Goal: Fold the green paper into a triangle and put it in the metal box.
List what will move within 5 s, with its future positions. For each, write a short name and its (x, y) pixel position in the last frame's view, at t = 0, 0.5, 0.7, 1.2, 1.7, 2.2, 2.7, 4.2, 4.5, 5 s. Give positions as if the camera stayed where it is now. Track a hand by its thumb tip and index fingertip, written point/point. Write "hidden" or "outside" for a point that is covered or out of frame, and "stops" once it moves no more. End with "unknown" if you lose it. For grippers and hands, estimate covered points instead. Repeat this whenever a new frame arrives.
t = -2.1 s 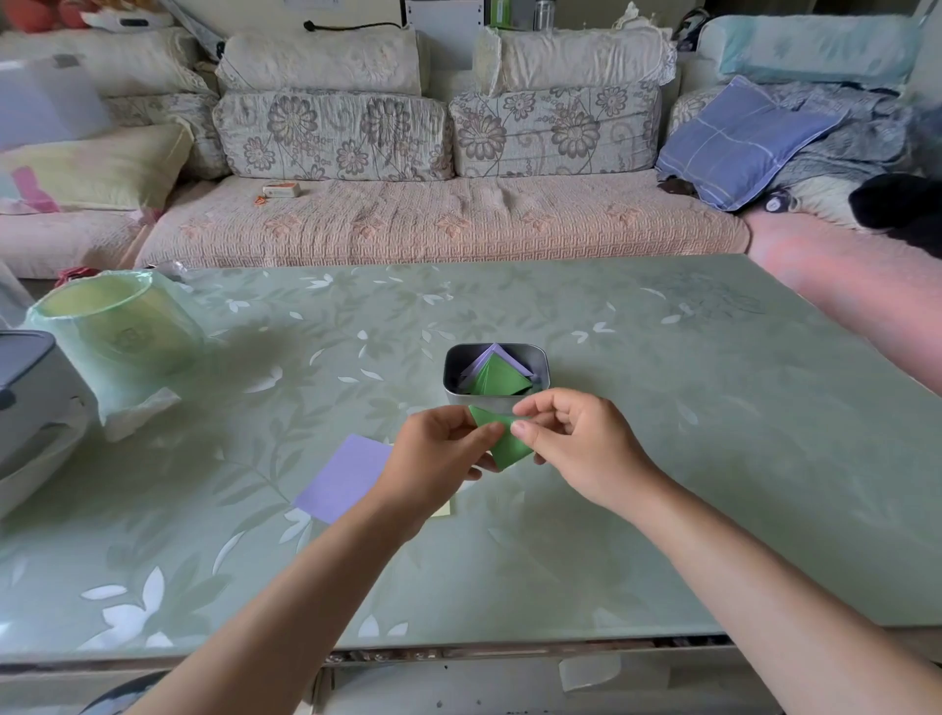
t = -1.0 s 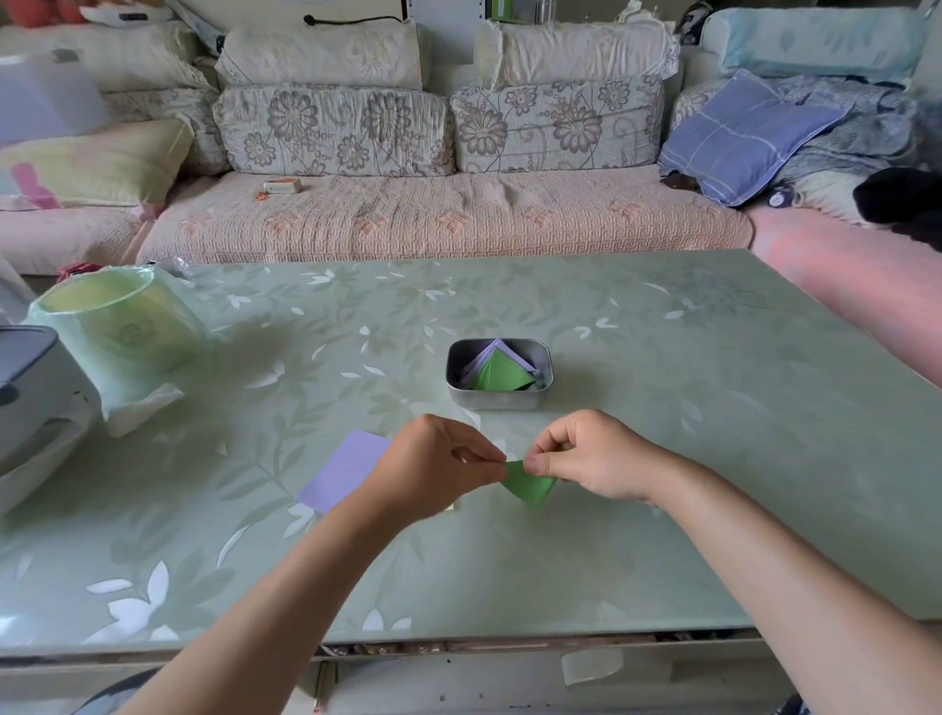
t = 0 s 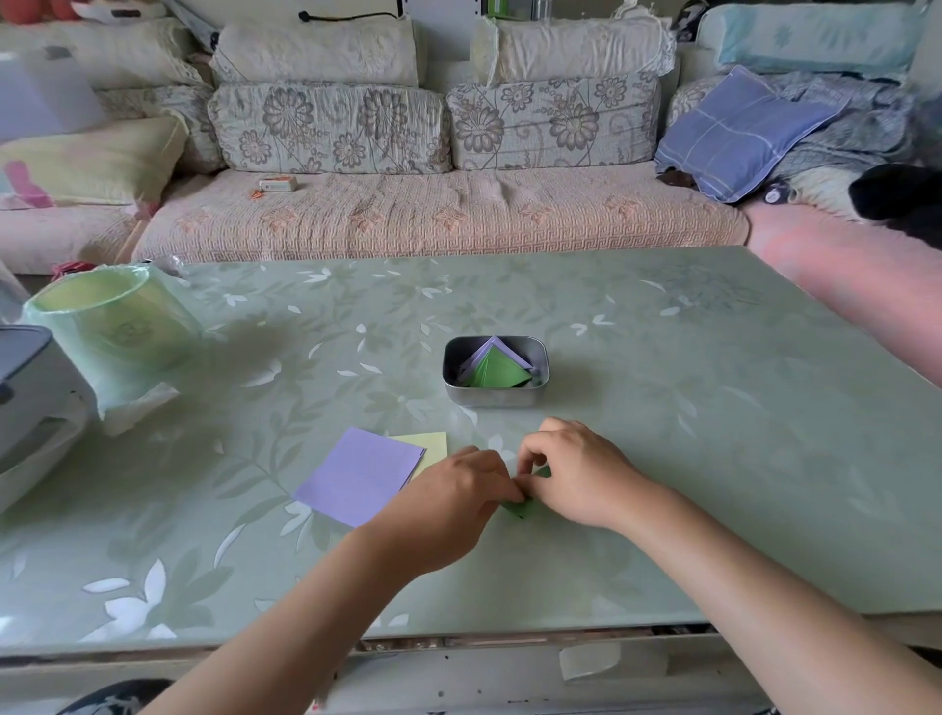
green paper: (523, 501) (527, 486) (529, 484) (525, 497) (522, 498) (522, 493) (521, 493) (520, 492) (522, 479) (510, 483)
left hand: (495, 496)/(523, 496) (508, 521)/(535, 497) (512, 522)/(535, 497) (534, 518)/(547, 479) (522, 522)/(543, 489) (510, 517)/(526, 493) (505, 499)/(507, 506) (529, 503)/(519, 492) (509, 472)/(515, 479) (501, 455)/(504, 467)
right hand: (513, 480)/(520, 476) (536, 487)/(531, 463) (536, 488)/(537, 464) (551, 467)/(548, 463) (542, 473)/(547, 464) (548, 470)/(536, 462) (527, 494)/(524, 485) (539, 497)/(519, 486) (522, 477)/(526, 476) (519, 461)/(521, 460)

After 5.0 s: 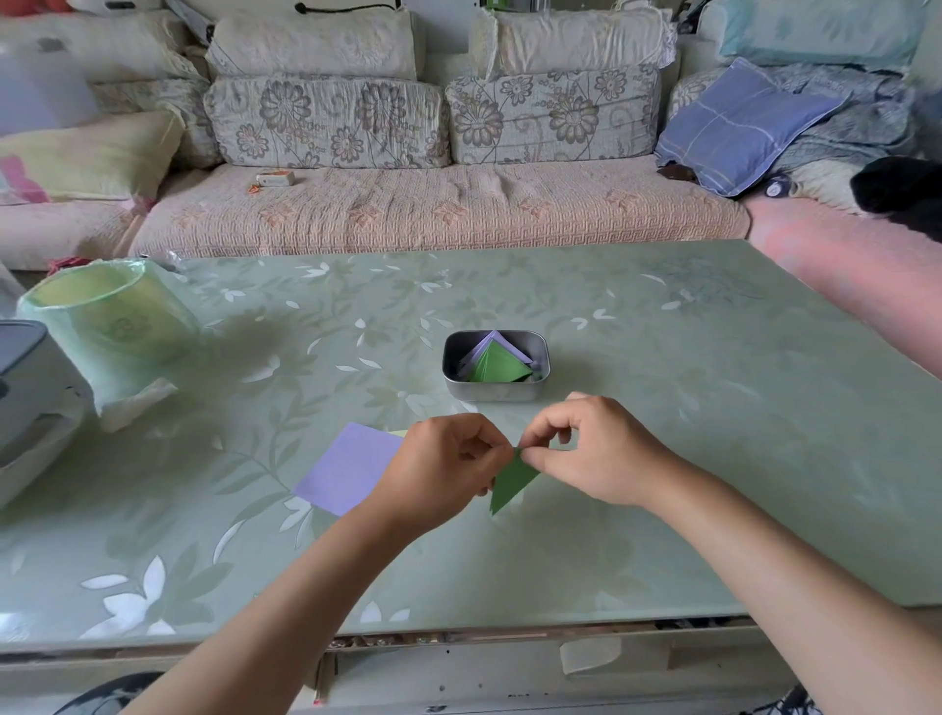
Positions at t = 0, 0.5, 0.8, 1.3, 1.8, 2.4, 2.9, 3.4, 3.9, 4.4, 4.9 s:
green paper: (511, 478) (508, 474) (491, 453) (492, 459) (491, 470) (502, 436) (516, 466) (535, 433) (511, 433) (485, 420) (504, 400)
left hand: (502, 450)/(505, 461) (493, 444)/(496, 456) (466, 431)/(471, 443) (485, 434)/(494, 433) (466, 442)/(474, 452) (483, 418)/(491, 426) (492, 443)/(493, 459) (444, 425)/(448, 435) (496, 417)/(498, 419) (474, 395)/(479, 400) (492, 403)/(489, 395)
right hand: (520, 456)/(522, 454) (531, 448)/(537, 456) (551, 440)/(557, 448) (514, 433)/(524, 448) (516, 442)/(524, 454) (528, 433)/(532, 447) (514, 431)/(518, 448) (548, 403)/(547, 421) (514, 413)/(516, 428) (519, 417)/(524, 429) (513, 401)/(520, 402)

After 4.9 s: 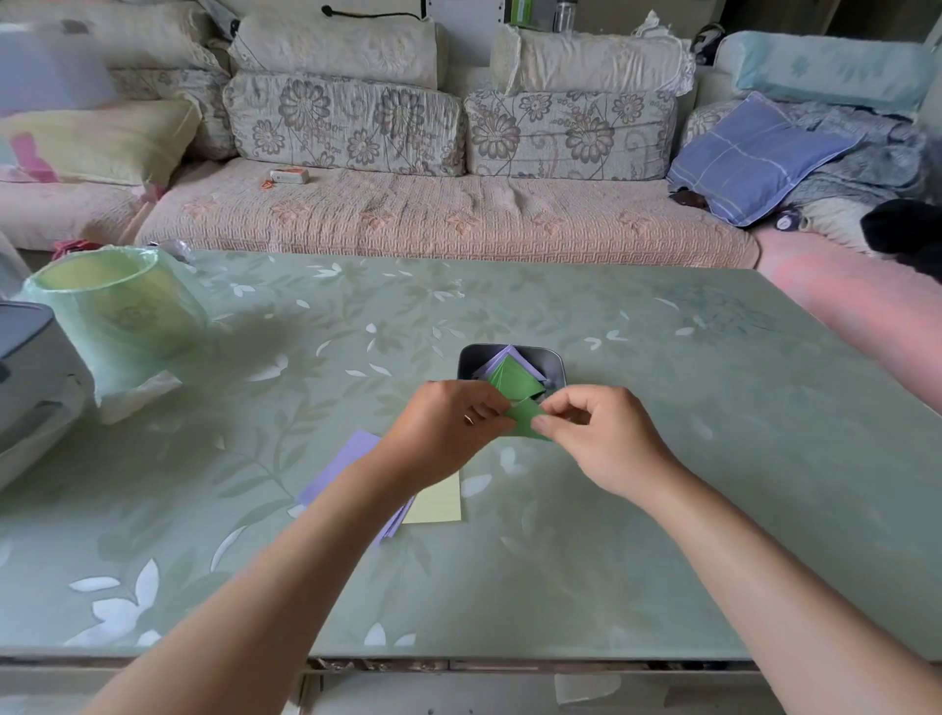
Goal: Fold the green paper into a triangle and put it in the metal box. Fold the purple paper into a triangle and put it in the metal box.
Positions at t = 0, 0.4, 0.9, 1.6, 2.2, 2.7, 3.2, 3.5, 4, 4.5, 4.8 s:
green paper: (524, 419) (520, 379) (515, 383) (498, 380) (494, 377) (509, 381) stops
purple paper: (343, 467) (343, 467) (343, 467) (343, 467) (343, 467) (358, 483) (355, 488) (360, 477) (416, 472) (458, 470) (473, 463)
left hand: (510, 421)/(507, 412) (481, 390)/(479, 368) (478, 396)/(463, 373) (477, 397)/(461, 379) (449, 392)/(433, 348) (383, 534)/(368, 424) (386, 531)/(383, 433) (379, 451)/(365, 389) (417, 416)/(413, 415) (442, 418)/(454, 414) (466, 424)/(466, 419)
right hand: (531, 421)/(539, 422) (527, 374)/(529, 375) (522, 390)/(521, 383) (501, 375)/(533, 372) (486, 371)/(502, 354) (380, 499)/(395, 424) (397, 475)/(401, 439) (420, 450)/(420, 447) (482, 440)/(483, 451) (523, 489)/(486, 459) (498, 484)/(501, 484)

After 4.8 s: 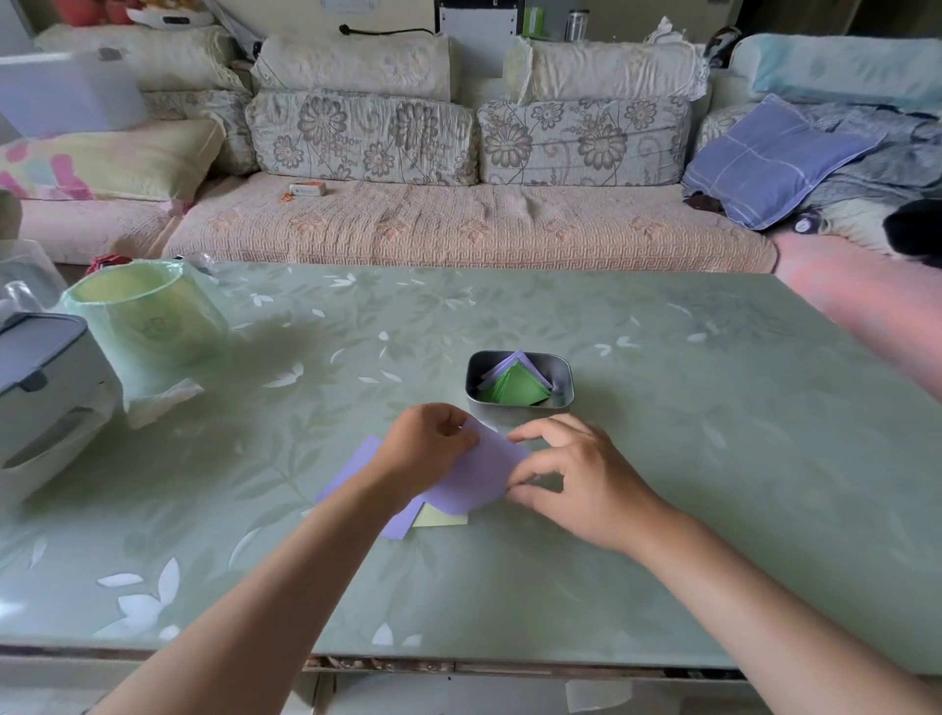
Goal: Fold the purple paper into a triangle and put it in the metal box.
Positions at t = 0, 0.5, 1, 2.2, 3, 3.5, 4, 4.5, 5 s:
purple paper: (477, 467) (503, 466) (508, 460) (515, 459) (522, 492) (523, 491) (523, 498) (529, 488) (527, 486)
left hand: (474, 429)/(474, 424) (505, 421)/(505, 451) (506, 442)/(501, 449) (503, 433)/(516, 421) (494, 454)/(513, 445) (514, 493)/(509, 514) (532, 516)/(551, 505) (532, 551)/(527, 529) (536, 550)/(550, 514)
right hand: (504, 488)/(507, 488) (528, 459)/(534, 471) (525, 449)/(525, 429) (532, 442)/(533, 449) (533, 464)/(542, 487) (521, 455)/(538, 463) (522, 472)/(516, 476) (535, 500)/(525, 490) (565, 540)/(552, 543)

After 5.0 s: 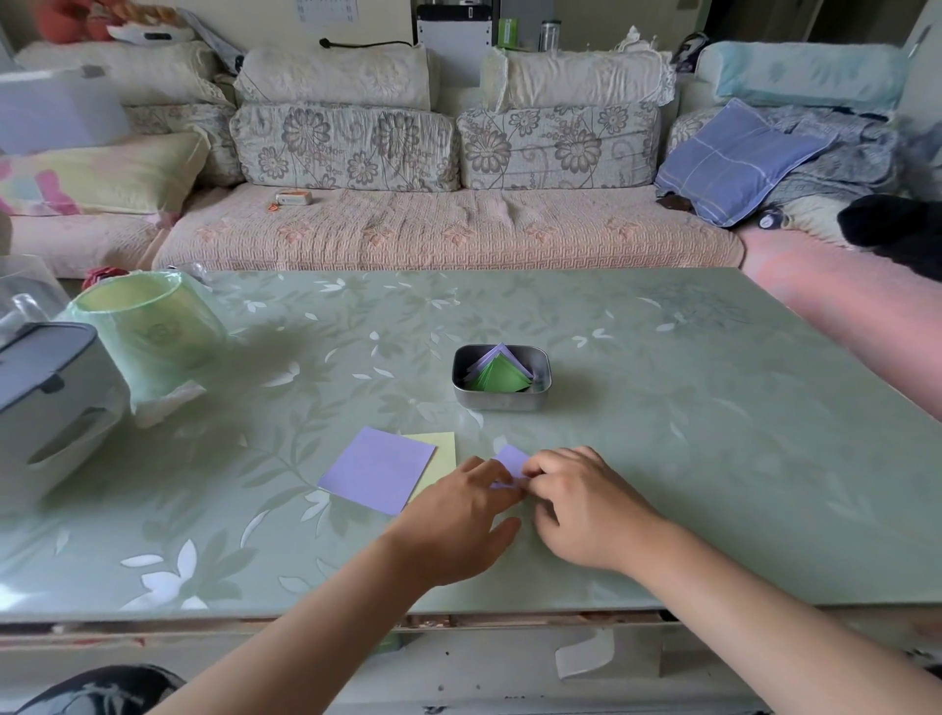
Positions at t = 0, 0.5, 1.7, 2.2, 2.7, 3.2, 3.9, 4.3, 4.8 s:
purple paper: (511, 464) (507, 473) (524, 470) (528, 474) (525, 472) (518, 462) (522, 439) (510, 445) (517, 449)
left hand: (518, 516)/(531, 486) (484, 502)/(476, 508) (532, 520)/(530, 490) (522, 495)/(533, 467) (519, 482)/(527, 459) (514, 470)/(524, 427) (501, 439)/(513, 434) (504, 443)/(509, 437) (513, 434)/(515, 441)
right hand: (544, 507)/(533, 513) (552, 505)/(538, 510) (573, 498)/(554, 501) (588, 489)/(580, 490) (538, 480)/(531, 463) (528, 481)/(534, 458) (540, 433)/(540, 429) (527, 443)/(530, 443) (522, 441)/(533, 443)

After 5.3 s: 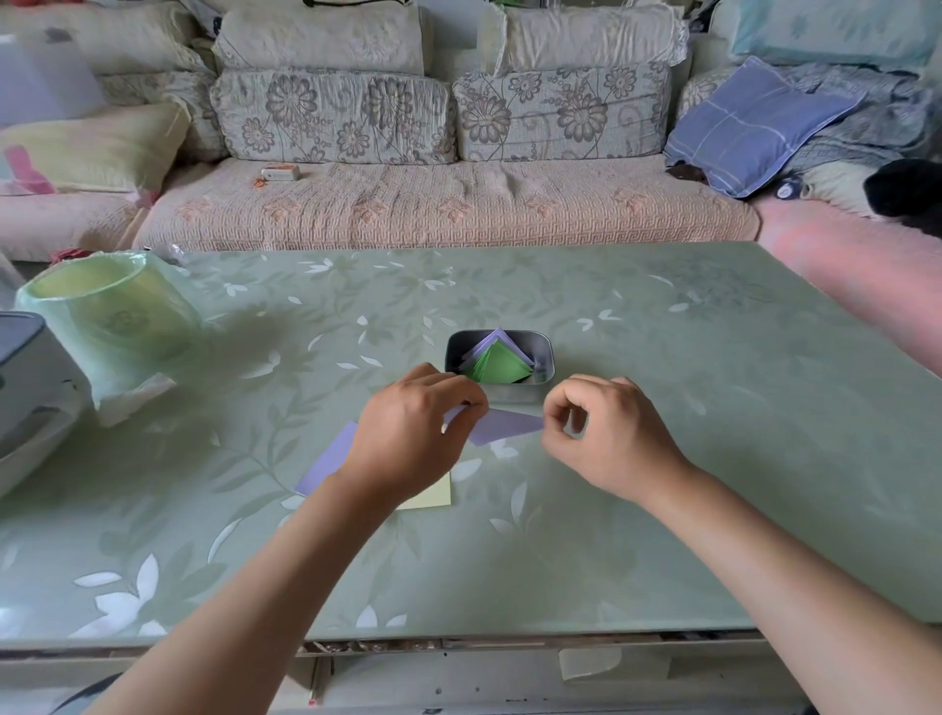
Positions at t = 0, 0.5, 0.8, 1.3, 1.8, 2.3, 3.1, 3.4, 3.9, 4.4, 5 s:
purple paper: (496, 425) (500, 431) (514, 436) (512, 430) (505, 436) (484, 428) (513, 442) (493, 418) (502, 413) (506, 427) (520, 440)
left hand: (473, 403)/(477, 415) (486, 413)/(488, 419) (502, 426)/(504, 433) (453, 413)/(464, 423) (494, 419)/(492, 407) (473, 413)/(471, 420) (494, 437)/(495, 437) (476, 418)/(481, 415) (492, 432)/(501, 424) (499, 418)/(501, 431) (493, 430)/(498, 410)
right hand: (553, 428)/(557, 428) (526, 419)/(533, 415) (524, 425)/(529, 431) (546, 409)/(547, 420) (532, 418)/(535, 425) (541, 409)/(546, 421) (531, 413)/(521, 395) (540, 442)/(513, 423) (523, 416)/(528, 427) (519, 417)/(524, 407) (525, 428)/(528, 436)

